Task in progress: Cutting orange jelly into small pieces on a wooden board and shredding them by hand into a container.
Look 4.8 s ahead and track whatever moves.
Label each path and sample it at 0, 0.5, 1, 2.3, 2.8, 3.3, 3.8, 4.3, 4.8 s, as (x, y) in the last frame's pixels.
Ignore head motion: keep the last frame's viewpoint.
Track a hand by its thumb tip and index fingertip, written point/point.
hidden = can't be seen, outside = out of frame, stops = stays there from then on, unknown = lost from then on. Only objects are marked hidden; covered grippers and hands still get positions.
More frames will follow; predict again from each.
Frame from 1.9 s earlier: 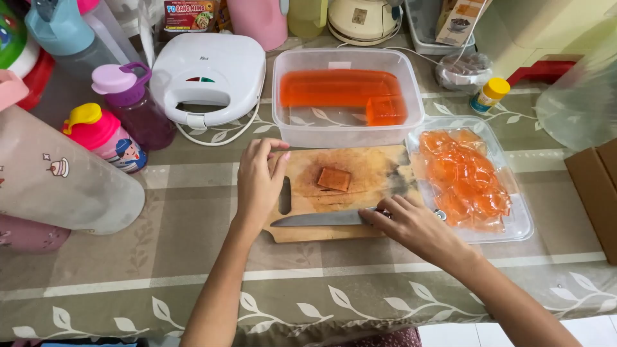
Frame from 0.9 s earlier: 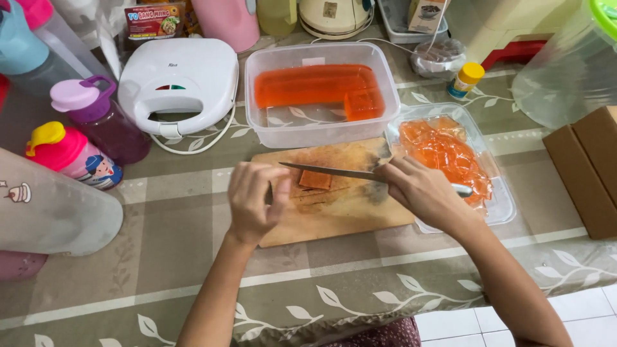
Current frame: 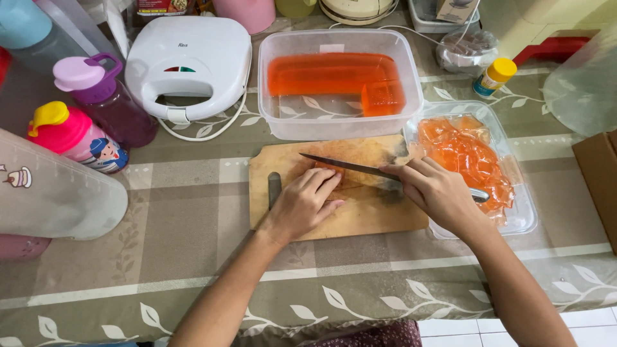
steel kitchen knife: (390, 175) (388, 176) (383, 175) (403, 183) (414, 183) (404, 184) (385, 179) (410, 189) (407, 191)
right hand: (405, 174)/(388, 170) (402, 176)/(386, 172) (395, 174)/(378, 170) (416, 183)/(398, 177) (429, 184)/(409, 180) (417, 185)/(396, 180) (396, 179)/(377, 174) (423, 191)/(403, 184) (419, 193)/(400, 188)

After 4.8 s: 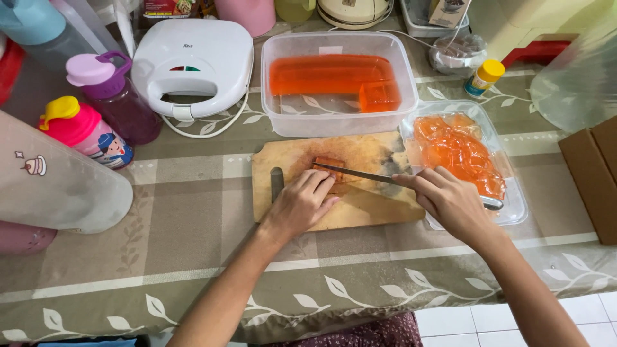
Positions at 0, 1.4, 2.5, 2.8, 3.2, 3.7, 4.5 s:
steel kitchen knife: (405, 182) (412, 186) (405, 184) (427, 192) (442, 213) (389, 245) (353, 249)
left hand: (337, 198)/(333, 179) (337, 199)/(333, 181) (337, 198)/(332, 181) (336, 198)/(332, 181) (333, 186)/(335, 158) (333, 180)/(339, 158) (336, 175)/(336, 158)
right hand: (416, 184)/(398, 179) (425, 187)/(404, 182) (416, 183)/(395, 180) (433, 199)/(416, 186) (452, 217)/(432, 198) (393, 255)/(387, 219) (357, 259)/(355, 221)

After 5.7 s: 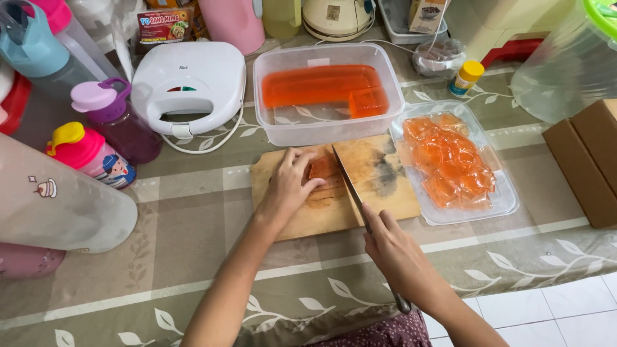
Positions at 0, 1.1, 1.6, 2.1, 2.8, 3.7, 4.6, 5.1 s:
left hand: (324, 183)/(315, 155) (326, 181)/(325, 158) (323, 182)/(318, 157) (324, 184)/(312, 163) (322, 182)/(316, 163) (314, 180)/(316, 172) (308, 188)/(328, 169) (321, 184)/(331, 163)
right hand: (364, 237)/(362, 207) (379, 235)/(369, 203) (374, 236)/(365, 205) (373, 236)/(365, 206) (371, 236)/(364, 205) (372, 240)/(364, 207) (367, 238)/(359, 206) (374, 235)/(366, 203)

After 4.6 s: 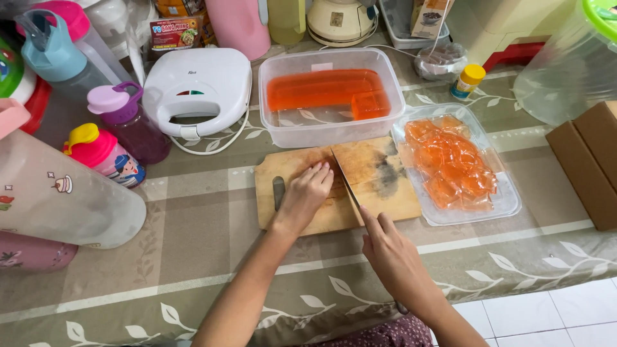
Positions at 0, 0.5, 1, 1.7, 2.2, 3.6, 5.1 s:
steel kitchen knife: (366, 224) (372, 222) (369, 227) (364, 220) (367, 227) (359, 225) (351, 222)
left hand: (310, 189)/(331, 171) (323, 185)/(333, 165) (329, 178)/(333, 166) (329, 177)/(332, 165) (324, 178)/(327, 168) (322, 181)/(325, 168) (316, 183)/(316, 170)
right hand: (367, 238)/(360, 206) (374, 234)/(367, 203) (372, 240)/(363, 209) (365, 228)/(358, 200) (370, 239)/(361, 210) (362, 238)/(353, 209) (353, 235)/(346, 206)

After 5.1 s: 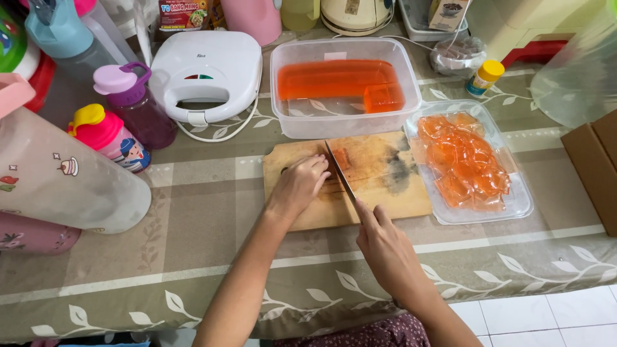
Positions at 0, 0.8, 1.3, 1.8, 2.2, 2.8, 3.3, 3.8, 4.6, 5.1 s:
steel kitchen knife: (362, 218) (359, 219) (363, 230) (353, 226) (349, 218) (382, 228) (358, 197) (354, 191) stops
left hand: (325, 176)/(327, 163) (323, 175)/(322, 163) (322, 175)/(321, 165) (322, 175)/(321, 165) (323, 174)/(321, 170) (301, 149)/(302, 138) (339, 178)/(329, 143) (340, 181)/(327, 153) (338, 180)/(324, 154) (344, 177)/(334, 152)
right hand: (363, 231)/(357, 201) (361, 233)/(354, 203) (368, 242)/(358, 213) (354, 235)/(346, 210) (351, 237)/(347, 203) (397, 256)/(382, 223) (370, 201)/(359, 199) (368, 199)/(360, 200) (344, 181)/(339, 161) (342, 169)/(339, 161)

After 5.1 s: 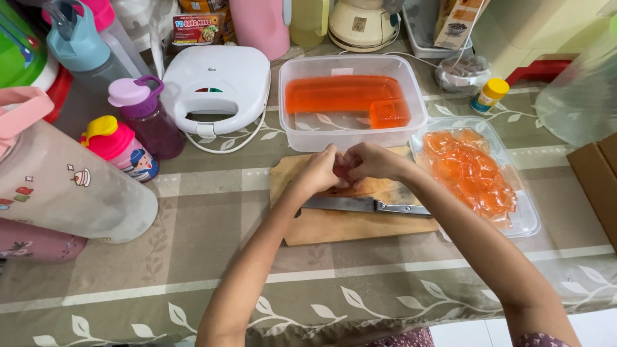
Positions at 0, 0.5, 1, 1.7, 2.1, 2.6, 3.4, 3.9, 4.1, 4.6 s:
small orange jelly block: (343, 173) (341, 180) (341, 180) (341, 180) (341, 180) (339, 181) (341, 178) (342, 177) (341, 172) (342, 107)
handful of diced orange jelly: hidden (335, 124) (335, 108) (335, 116) (325, 122) (325, 122) (325, 122) (325, 122) (325, 122) hidden
left hand: (348, 190)/(338, 165) (353, 131)/(345, 120) (334, 102)/(333, 97) (328, 113)/(332, 101) (333, 180)/(328, 158) (337, 195)/(329, 171) (335, 192)/(333, 176) (343, 194)/(336, 175) (346, 192)/(338, 173) (355, 121)/(347, 101)
right hand: (346, 183)/(343, 174) (351, 129)/(347, 130) (339, 102)/(338, 101) (341, 107)/(333, 99) (352, 125)/(350, 113) (352, 194)/(349, 177) (346, 194)/(344, 178) (344, 189)/(343, 172) (343, 182)/(341, 164) (347, 113)/(353, 93)

